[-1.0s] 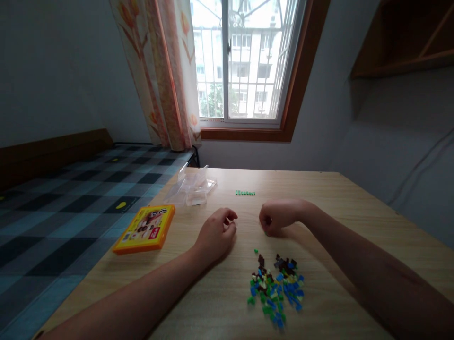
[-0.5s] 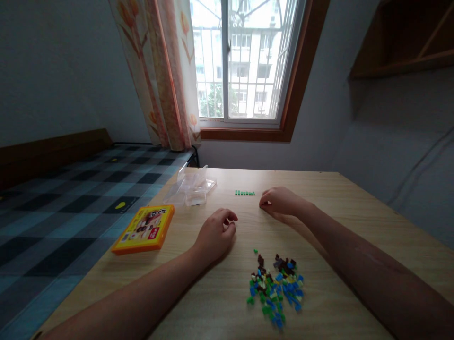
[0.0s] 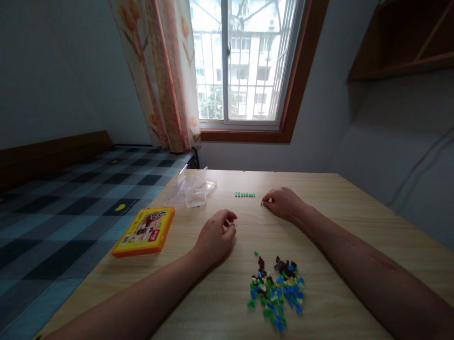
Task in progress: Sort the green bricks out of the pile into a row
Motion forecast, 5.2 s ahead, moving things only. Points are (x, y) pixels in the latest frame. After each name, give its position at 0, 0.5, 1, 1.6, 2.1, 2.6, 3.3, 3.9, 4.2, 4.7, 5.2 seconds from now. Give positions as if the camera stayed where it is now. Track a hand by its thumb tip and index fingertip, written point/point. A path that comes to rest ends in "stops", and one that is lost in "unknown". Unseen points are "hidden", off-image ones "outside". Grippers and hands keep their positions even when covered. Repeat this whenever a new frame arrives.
narrow green brick: (262, 204) (259, 203) (260, 203) (258, 197) stops
left hand: (230, 227)/(237, 222) (230, 227)/(236, 222) (230, 227)/(237, 223) (231, 227)/(237, 223) (232, 227)/(237, 223) (231, 228)/(238, 223) (232, 228)/(238, 223) (240, 236)/(246, 237) (252, 265)/(242, 263) (251, 287)/(242, 273) (251, 284)/(239, 274)
right hand: (266, 202)/(264, 203) (261, 204)/(263, 205) (263, 203)/(260, 205) (261, 197)/(257, 196) (258, 198)/(256, 199) (258, 198)/(256, 199) (258, 198)/(256, 198) (262, 196)/(259, 190) (263, 197)/(261, 189) (266, 210)/(263, 196) (267, 211)/(263, 196)

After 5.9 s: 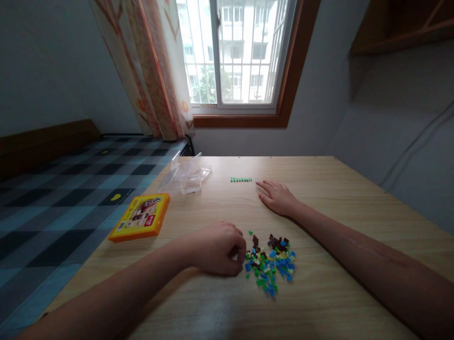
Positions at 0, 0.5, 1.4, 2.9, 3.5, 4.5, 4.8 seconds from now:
left hand: (235, 266)/(238, 268) (239, 229)/(241, 230) (238, 230)/(241, 230) (221, 211)/(227, 209) stops
right hand: (261, 195)/(257, 184) (254, 191)/(252, 178) (255, 186)/(252, 178) (243, 216)/(238, 219) (254, 192)/(250, 190) (253, 191)/(248, 183) (249, 202)/(243, 200)

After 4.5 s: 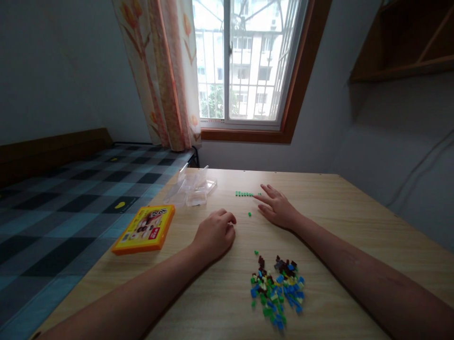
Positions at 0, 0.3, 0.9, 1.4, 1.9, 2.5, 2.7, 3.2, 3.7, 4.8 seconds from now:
small green brick: (250, 214) (249, 217) (250, 213) (251, 209) (256, 197) stops
right hand: (260, 206)/(254, 197) (256, 218)/(249, 215) (253, 212)/(251, 214) (255, 213)/(253, 213) (261, 200)/(257, 198) (260, 199)/(256, 195) (261, 198)/(256, 193) (264, 196)/(259, 192) stops

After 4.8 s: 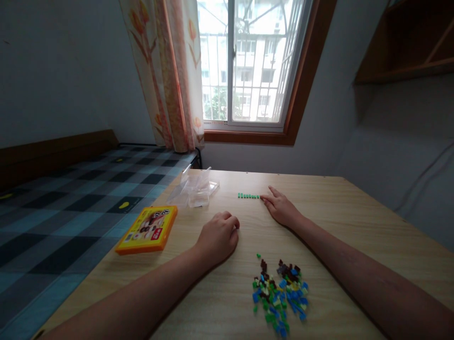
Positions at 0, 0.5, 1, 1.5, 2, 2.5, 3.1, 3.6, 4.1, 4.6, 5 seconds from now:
left hand: (233, 231)/(237, 231) (233, 232)/(238, 232) (233, 232)/(238, 232) (233, 231)/(238, 232) (237, 232)/(242, 232) (252, 256)/(257, 258) (258, 285)/(240, 280) (255, 276)/(239, 276) (254, 274)/(238, 275) (258, 291)/(237, 279) (257, 290)/(237, 280)
right hand: (265, 201)/(261, 197) (267, 200)/(262, 194) (265, 201)/(261, 197) (267, 200)/(263, 197) (268, 199)/(264, 195) (269, 201)/(266, 199) (281, 228)/(276, 226) (284, 284)/(278, 288) (285, 285)/(277, 288) (289, 307)/(292, 310) (291, 297)/(289, 298)

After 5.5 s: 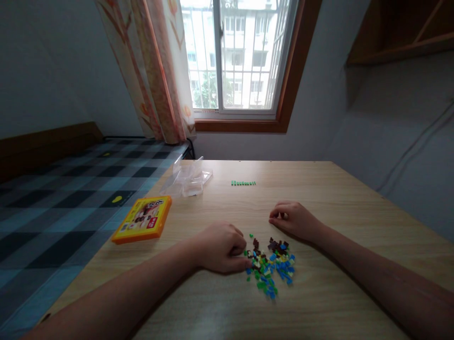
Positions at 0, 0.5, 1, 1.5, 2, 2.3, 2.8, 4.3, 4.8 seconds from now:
left hand: (248, 267)/(230, 259) (249, 267)/(230, 259) (250, 266)/(229, 257) (263, 283)/(249, 273) (260, 294)/(261, 292) (259, 291)/(258, 298) (248, 291)/(238, 295) (240, 228)/(245, 227) (238, 227)/(241, 229)
right hand: (272, 220)/(273, 222) (273, 221)/(272, 223) (272, 220)/(264, 219) (269, 222)/(267, 225) (270, 227)/(269, 227) (269, 226)/(269, 227) (272, 221)/(270, 224) (260, 279)/(256, 280) (260, 307)/(262, 306)

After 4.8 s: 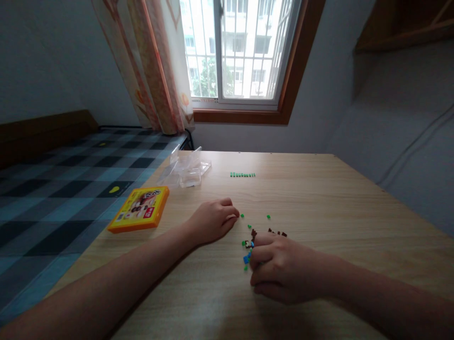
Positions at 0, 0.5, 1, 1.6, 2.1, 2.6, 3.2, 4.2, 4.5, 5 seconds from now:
small green brick: (269, 217) (269, 217) (255, 214) stops
small green brick: (243, 216) (243, 217) (252, 213) stops
small green brick: (254, 289) (276, 209) (257, 215) stops
left hand: (236, 218)/(239, 220) (237, 222)/(244, 223) (242, 224)/(252, 215) (244, 263)/(254, 265) (253, 267)/(254, 266) (253, 265)/(252, 265) (255, 264)/(258, 259) (233, 215)/(235, 218) (239, 216)/(238, 220) (240, 213)/(241, 215)
right hand: (256, 295)/(258, 294) (278, 209)/(277, 211) (259, 215)/(257, 215) (266, 217)/(266, 220) (267, 213)/(271, 220) (267, 212)/(272, 220) (267, 212)/(273, 221) (267, 210)/(272, 219) (267, 210)/(272, 219) (266, 228)/(264, 231)

